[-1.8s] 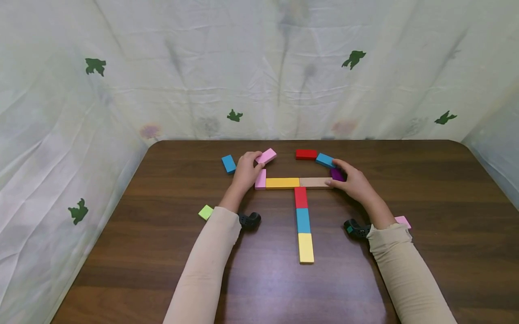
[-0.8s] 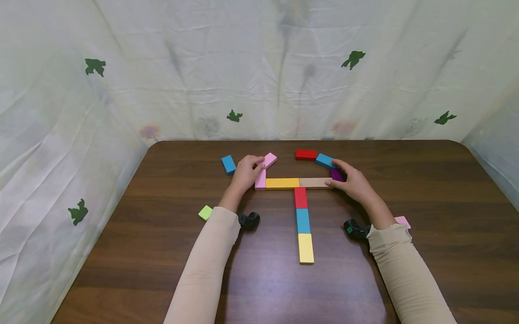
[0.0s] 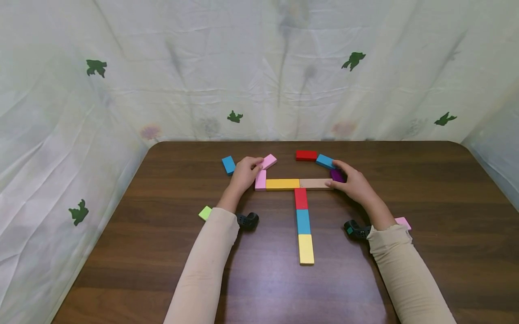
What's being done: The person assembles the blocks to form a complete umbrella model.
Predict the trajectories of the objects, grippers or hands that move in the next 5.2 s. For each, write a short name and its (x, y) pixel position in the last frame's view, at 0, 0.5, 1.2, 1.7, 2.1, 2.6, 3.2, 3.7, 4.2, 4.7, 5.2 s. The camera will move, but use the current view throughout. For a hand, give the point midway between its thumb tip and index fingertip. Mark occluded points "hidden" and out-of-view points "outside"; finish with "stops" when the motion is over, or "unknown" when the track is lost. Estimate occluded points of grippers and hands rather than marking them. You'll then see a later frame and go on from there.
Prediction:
blue rectangular block: (229, 165) (229, 165) (229, 165) (229, 165) (229, 165) (229, 164) (233, 164) (236, 164) (237, 162) (250, 151) (269, 148)
left hand: (255, 162) (254, 162) (254, 165) (249, 160) (233, 154) (225, 158) (226, 161) (229, 163) (231, 162) (241, 153) (259, 151)

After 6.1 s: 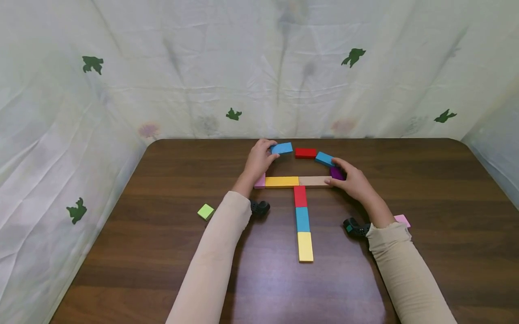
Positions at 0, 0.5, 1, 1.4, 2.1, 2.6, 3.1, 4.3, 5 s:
left hand: (271, 150) (274, 150) (274, 151) (274, 152) (274, 153) (275, 153) (274, 148) (251, 155) (225, 195)

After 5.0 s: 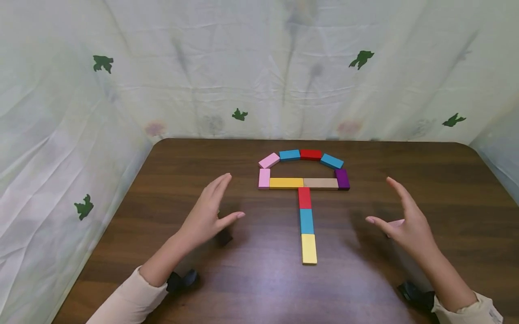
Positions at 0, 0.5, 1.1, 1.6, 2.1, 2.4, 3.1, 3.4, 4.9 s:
pink rectangular block: (397, 223) (397, 223) (397, 223) (399, 228) (399, 227) (400, 226) (383, 230) (372, 236) (325, 287)
dark brown rectangular block: (224, 237) (224, 237) (224, 237) (224, 237) (221, 231) (222, 230) (229, 233) (235, 237) (264, 271)
left hand: (231, 195) (220, 214) (214, 226) (216, 231) (217, 231) (217, 230) (223, 233) (227, 237) (258, 271)
right hand: (370, 199) (384, 213) (393, 221) (392, 226) (392, 228) (393, 227) (375, 232) (364, 238) (314, 287)

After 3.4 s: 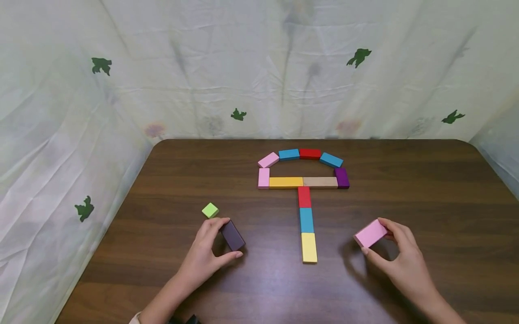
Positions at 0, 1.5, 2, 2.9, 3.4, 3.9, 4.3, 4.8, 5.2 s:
pink rectangular block: (371, 234) (324, 285) (314, 289) (306, 286) (303, 283) (300, 282) stops
dark brown rectangular block: (233, 236) (262, 269) (265, 269) (268, 269) (268, 268) (268, 268) (268, 269) (268, 268) (271, 264)
left hand: (227, 237) (258, 270) (261, 271) (265, 271) (265, 270) (265, 270) (265, 270) (265, 268) (267, 264)
right hand: (363, 236) (314, 285) (303, 290) (296, 284) (293, 281) (291, 280) (294, 271) (294, 265) (294, 266)

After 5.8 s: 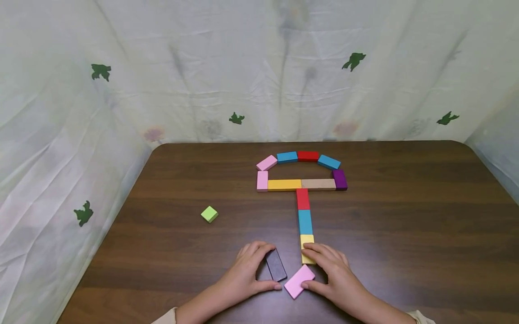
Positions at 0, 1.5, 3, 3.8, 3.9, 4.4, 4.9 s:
small lime green block: (209, 214) (209, 214) (211, 213) (227, 214) (230, 216) (247, 227) (256, 238)
left hand: (271, 266) (234, 223) (206, 213) (223, 215) (226, 217) (243, 229) (251, 238)

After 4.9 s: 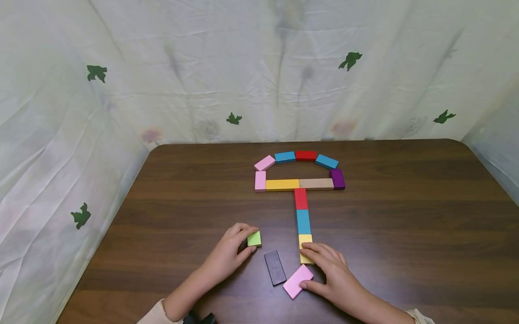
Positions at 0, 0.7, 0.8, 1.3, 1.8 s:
small lime green block: (254, 238) (260, 238) (260, 238) (266, 239) hidden
left hand: (249, 239) (256, 234) (257, 234) (263, 236) unknown

